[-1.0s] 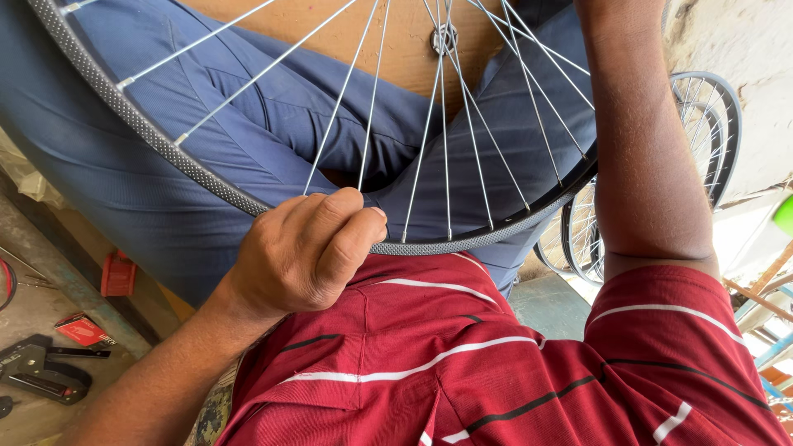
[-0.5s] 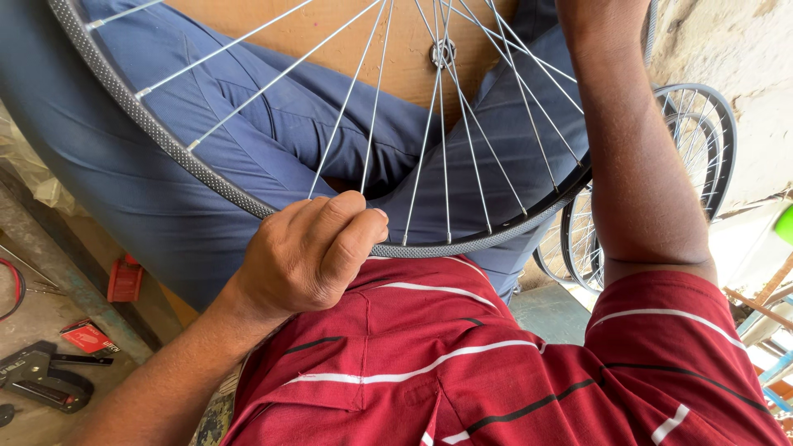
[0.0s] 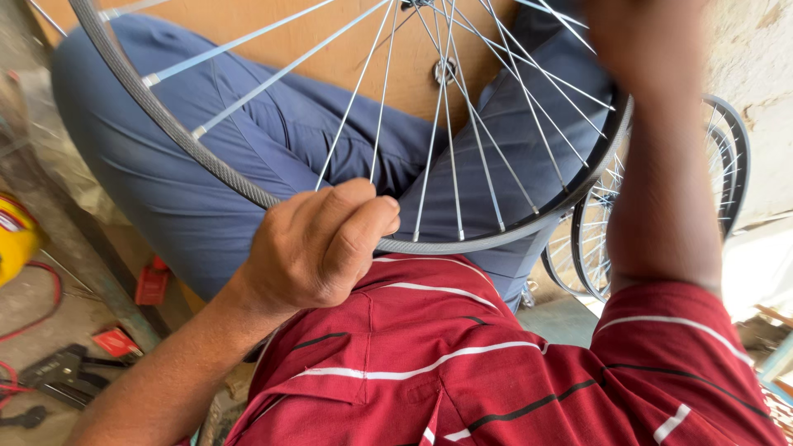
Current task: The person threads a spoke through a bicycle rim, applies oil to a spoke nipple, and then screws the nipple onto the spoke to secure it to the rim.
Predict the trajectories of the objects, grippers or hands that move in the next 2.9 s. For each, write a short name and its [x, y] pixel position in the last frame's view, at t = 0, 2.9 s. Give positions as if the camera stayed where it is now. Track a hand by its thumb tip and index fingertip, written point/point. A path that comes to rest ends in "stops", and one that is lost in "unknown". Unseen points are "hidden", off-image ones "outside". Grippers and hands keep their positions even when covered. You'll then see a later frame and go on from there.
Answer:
black bicycle wheel with silver spokes: [390, 56] outside
left hand: [392, 211]/[387, 197] outside
right hand: outside/[601, 6] outside

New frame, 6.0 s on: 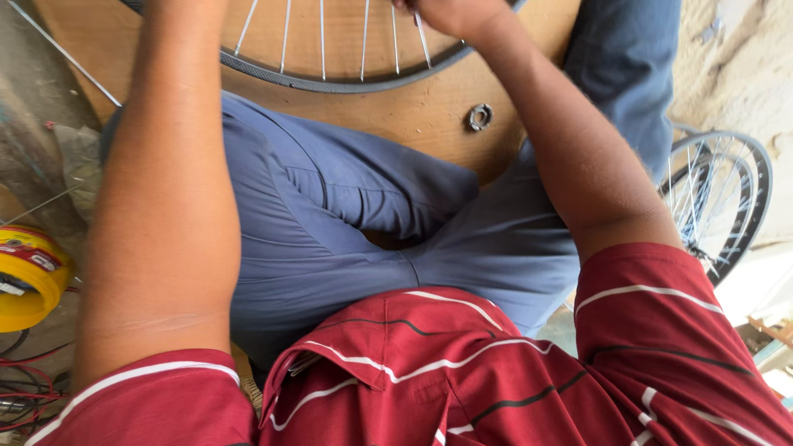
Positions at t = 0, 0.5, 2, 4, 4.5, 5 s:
black bicycle wheel with silver spokes: hidden [284, 8] [281, 2] hidden outside outside

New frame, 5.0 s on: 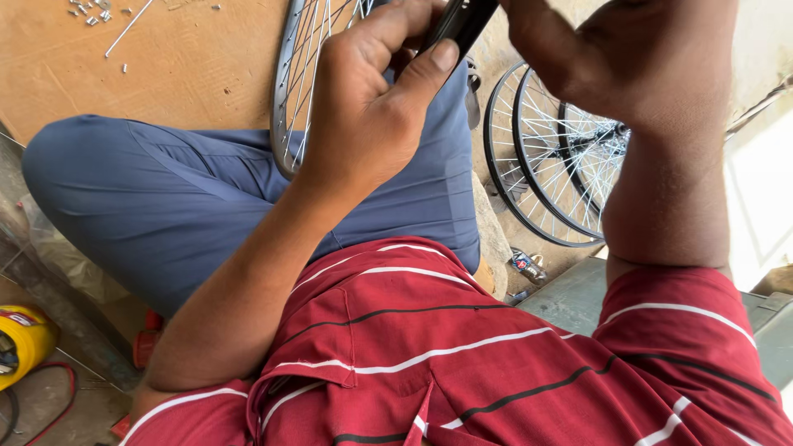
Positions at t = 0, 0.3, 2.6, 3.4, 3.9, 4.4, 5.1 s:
black bicycle wheel with silver spokes: [341, 50] [304, 61] [276, 74] [264, 40] [216, 5] outside outside
round metal spoke wrench: [337, 87] [337, 87] [337, 87] [337, 87] [337, 87] [315, 45] outside
left hand: [454, 46]/[462, 29] [440, 34]/[462, 41] [430, 24]/[436, 32] outside unknown
right hand: [527, 17]/[532, 7] [520, 33]/[520, 22] [502, 31]/[493, 2] [498, 10]/outside [403, 56]/[395, 36] [305, 116]/[306, 97] outside

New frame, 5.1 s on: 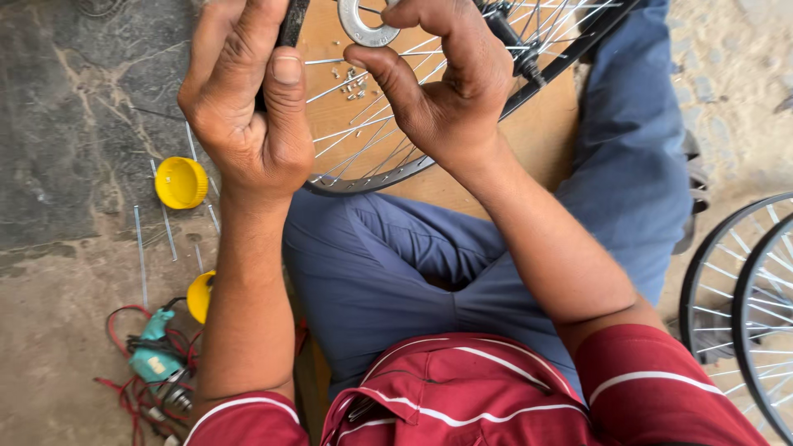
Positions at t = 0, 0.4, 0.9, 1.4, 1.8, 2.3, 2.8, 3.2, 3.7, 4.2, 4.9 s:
black bicycle wheel with silver spokes: [477, 43] [501, 34] [520, 31] [528, 30] [527, 37] [515, 42] [516, 42] [503, 52] [505, 45] [497, 55] [518, 51]
round metal spoke wrench: [369, 17] [381, 45] [373, 20] [337, 14] [337, 38] [314, 32] [311, 28] [337, 40] [342, 45] [347, 36] [341, 34]
left hand: [290, 43]/outside [299, 62]/outside [302, 70]/[289, 5] [289, 72]/[279, 6] [305, 71]/[299, 7] [286, 74]/[282, 8] [277, 76]/[267, 1] [300, 74]/[298, 12] [305, 78]/[306, 19] [302, 74]/[305, 18] [305, 80]/[308, 12]
right hand: [348, 51]/[397, 14] [337, 90]/[386, 29] [342, 52]/[381, 6] [360, 29]/[339, 1] [316, 50]/outside [302, 30]/outside [306, 88]/[319, 3] [334, 73]/[341, 2] [323, 51]/outside [319, 76]/outside [326, 70]/[328, 18]

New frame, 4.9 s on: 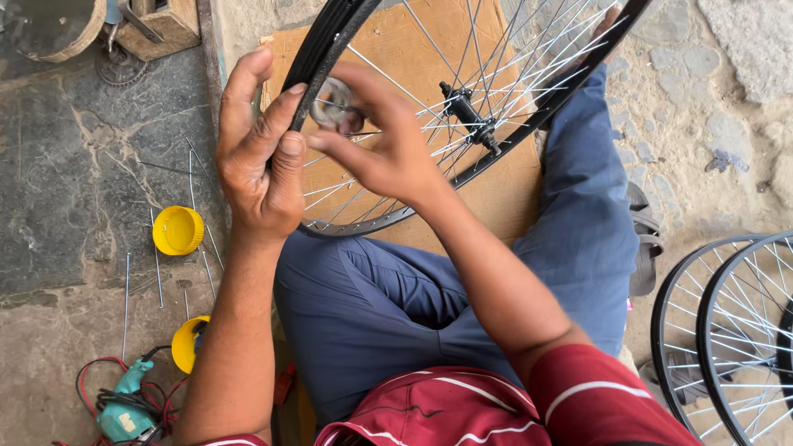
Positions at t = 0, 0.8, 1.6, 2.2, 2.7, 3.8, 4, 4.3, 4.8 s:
black bicycle wheel with silver spokes: [466, 114] [464, 123] [454, 124] [455, 119] [455, 117] [452, 119] [446, 123] [444, 121] [432, 129]
round metal spoke wrench: [331, 103] [340, 108] [315, 116] [306, 108] [300, 111] [298, 93] [314, 102] [338, 114] [316, 123]
left hand: [302, 138]/[305, 89] [303, 138]/[307, 91] [282, 148]/[282, 99] [270, 152]/[273, 101] [272, 152]/[273, 102] [257, 145]/[256, 88] [256, 130]/[253, 75] [242, 126]/[241, 77] [217, 137]/[230, 113]
right hand: [319, 130]/[321, 91] [313, 132]/[321, 74] [304, 123]/[305, 85] [301, 150]/[308, 87] [289, 118]/[292, 87] [297, 122]/[311, 98] [323, 99]/[329, 84] [339, 134]/[348, 105] [312, 142]/[321, 109]

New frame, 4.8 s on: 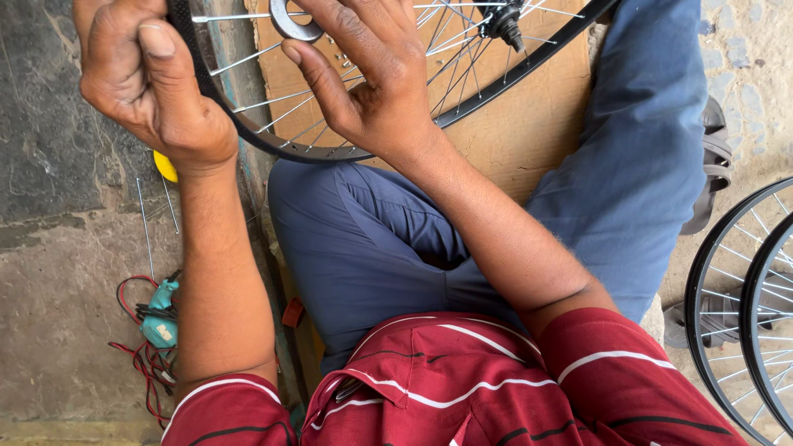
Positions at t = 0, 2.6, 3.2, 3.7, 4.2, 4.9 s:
black bicycle wheel with silver spokes: [458, 25] [412, 11] [401, 21] [497, 18] [498, 15] [489, 30]
round metal spoke wrench: [297, 15] outside outside outside outside outside
left hand: [157, 31]/outside outside [217, 30]/outside [249, 88]/outside [247, 75]/outside [241, 72]/outside
right hand: [296, 43]/outside outside outside outside outside outside

